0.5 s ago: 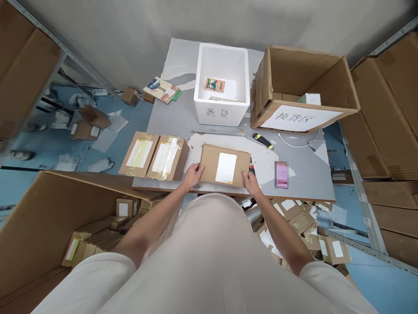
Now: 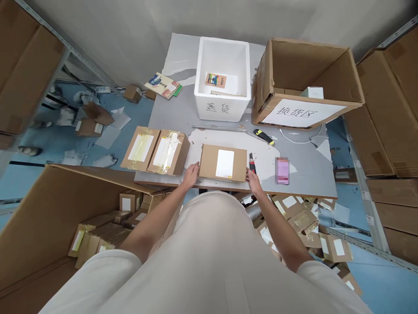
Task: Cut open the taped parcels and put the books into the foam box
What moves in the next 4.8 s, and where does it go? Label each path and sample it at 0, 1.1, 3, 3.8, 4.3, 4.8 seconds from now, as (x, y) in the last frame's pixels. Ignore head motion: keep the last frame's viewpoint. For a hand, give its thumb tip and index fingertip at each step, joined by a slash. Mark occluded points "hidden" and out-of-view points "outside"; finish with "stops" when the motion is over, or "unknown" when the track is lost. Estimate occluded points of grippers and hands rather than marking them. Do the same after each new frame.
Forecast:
red and black utility knife: (252, 166) (252, 166) (252, 166) (252, 166) (253, 161) (259, 148)
left hand: (197, 167)/(200, 164) (203, 156)/(199, 165) (194, 163)/(196, 161) (199, 161)/(198, 167) (197, 154)/(197, 163) (213, 175)/(210, 161)
right hand: (247, 171)/(243, 167) (243, 157)/(243, 165) (246, 165)/(242, 164) (245, 162)/(243, 167) (249, 162)/(247, 164) (256, 160)/(259, 147)

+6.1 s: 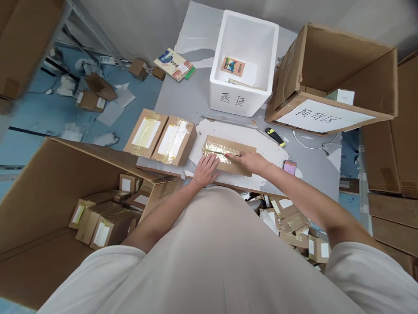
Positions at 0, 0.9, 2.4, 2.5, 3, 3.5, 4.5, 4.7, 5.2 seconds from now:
taped cardboard parcel: (229, 156) (229, 156) hidden (230, 157) (234, 146) (239, 151) (238, 149) (232, 151) (233, 151)
red and black utility knife: (235, 157) hidden (273, 171) (274, 186) (279, 177) (267, 150) (277, 156) (272, 149) (275, 168)

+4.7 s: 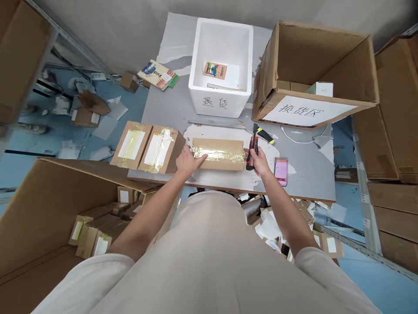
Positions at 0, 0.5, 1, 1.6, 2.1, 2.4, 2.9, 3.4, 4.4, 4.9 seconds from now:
red and black utility knife: (253, 149) (256, 169) (258, 164) (271, 177) (245, 167) (254, 162) (255, 171) (252, 174) (216, 155) (213, 157)
left hand: (206, 155)/(190, 147) (223, 171)/(218, 141) (222, 169)/(217, 141) (221, 169)/(216, 141) (197, 168)/(197, 164) (200, 155)/(199, 158) (194, 166)/(196, 162) (200, 168)/(199, 164) (209, 174)/(213, 169) (210, 174)/(213, 169)
right hand: (252, 148)/(252, 148) (254, 172)/(254, 160) (259, 169)/(254, 157) (268, 180)/(267, 168) (237, 170)/(243, 164) (246, 160)/(251, 165) (247, 172)/(249, 171) (243, 173)/(248, 173) (225, 159)/(207, 154) (219, 160)/(203, 156)

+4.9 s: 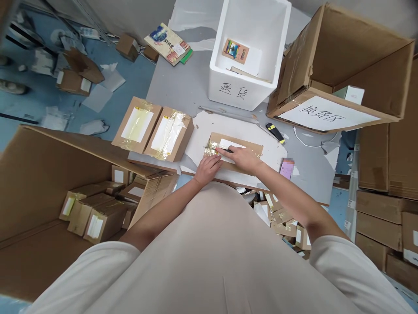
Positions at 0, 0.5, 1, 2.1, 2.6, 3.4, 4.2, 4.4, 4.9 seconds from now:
taped cardboard parcel: (234, 154) (232, 154) (232, 154) (237, 152) (235, 154) (236, 156) (237, 145) stops
red and black utility knife: (227, 151) (235, 154) (282, 169) (281, 177) (276, 174) (273, 197) (271, 152) (269, 165) (262, 182)
left hand: (219, 168)/(223, 163) (220, 168)/(223, 163) (220, 169)/(222, 163) (225, 169)/(221, 133) (226, 172)/(221, 136) (226, 172)/(220, 137) (218, 161)/(214, 158) (221, 164)/(215, 152) (233, 122)/(231, 114)
right hand: (233, 156)/(216, 149) (237, 159)/(222, 152) (273, 169)/(256, 161) (269, 173)/(268, 161) (269, 178)/(267, 165) (266, 197)/(267, 182) (262, 146)/(263, 145) (259, 158)/(261, 157) (254, 174)/(253, 172)

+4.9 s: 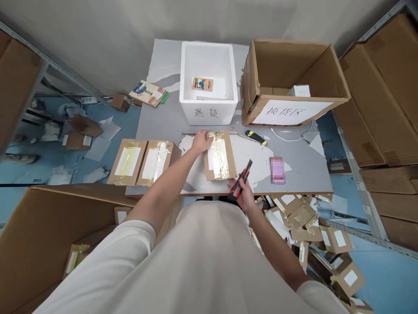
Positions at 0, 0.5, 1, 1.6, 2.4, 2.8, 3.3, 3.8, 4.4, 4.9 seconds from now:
taped cardboard parcel: (219, 155) (219, 159) (218, 159) (218, 158) (218, 160) (216, 159) (216, 157) (217, 160) (217, 164) (213, 167)
red and black utility knife: (240, 181) (256, 158) (255, 174) (254, 172) (249, 171) (249, 182) stops
white wrapping sheet: hidden hidden hidden hidden hidden hidden (214, 156) (214, 156) (216, 162) (206, 161)
left hand: (211, 137)/(209, 131) (207, 170)/(198, 149) (216, 177)/(211, 148) (216, 173)/(210, 145) (213, 175)/(214, 167) (214, 173)/(213, 165) (207, 178)/(205, 151) (190, 170)/(201, 147) (209, 174)/(206, 166) (189, 165)/(197, 154)
right hand: (240, 177)/(240, 176) (252, 160)/(253, 155) (249, 174)/(250, 161) (248, 175)/(247, 163) (250, 173)/(255, 163) (228, 152)/(224, 146) (228, 156)/(225, 149) (229, 187)/(227, 181) (219, 171)/(224, 160) (221, 172)/(216, 163)

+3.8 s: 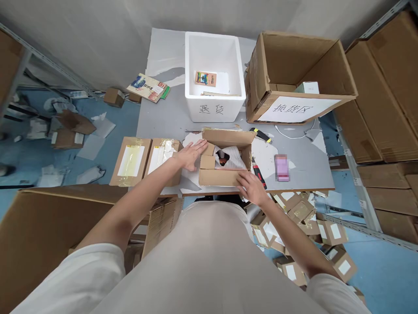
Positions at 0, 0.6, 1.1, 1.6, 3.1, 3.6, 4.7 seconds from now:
taped cardboard parcel: (226, 160) (225, 164) (224, 167) (225, 160) (203, 139) stops
black and orange book: (223, 158) (221, 161) (223, 162) (214, 143) (222, 166) (259, 150) (250, 169)
white wrapping sheet: (233, 158) (227, 161) (216, 160) (223, 135) (205, 160) (176, 136) (187, 156)
left hand: (198, 170)/(208, 146) (217, 173)/(214, 165) (197, 165)/(205, 153) (209, 168)/(212, 167) (205, 170)/(198, 154) (180, 169)/(181, 154) (215, 175)/(222, 172)
right hand: (238, 186)/(235, 180) (227, 171)/(230, 159) (228, 171)/(222, 162) (239, 146)/(235, 140) (239, 187)/(238, 167) (265, 177)/(269, 161) (270, 131)/(260, 116)

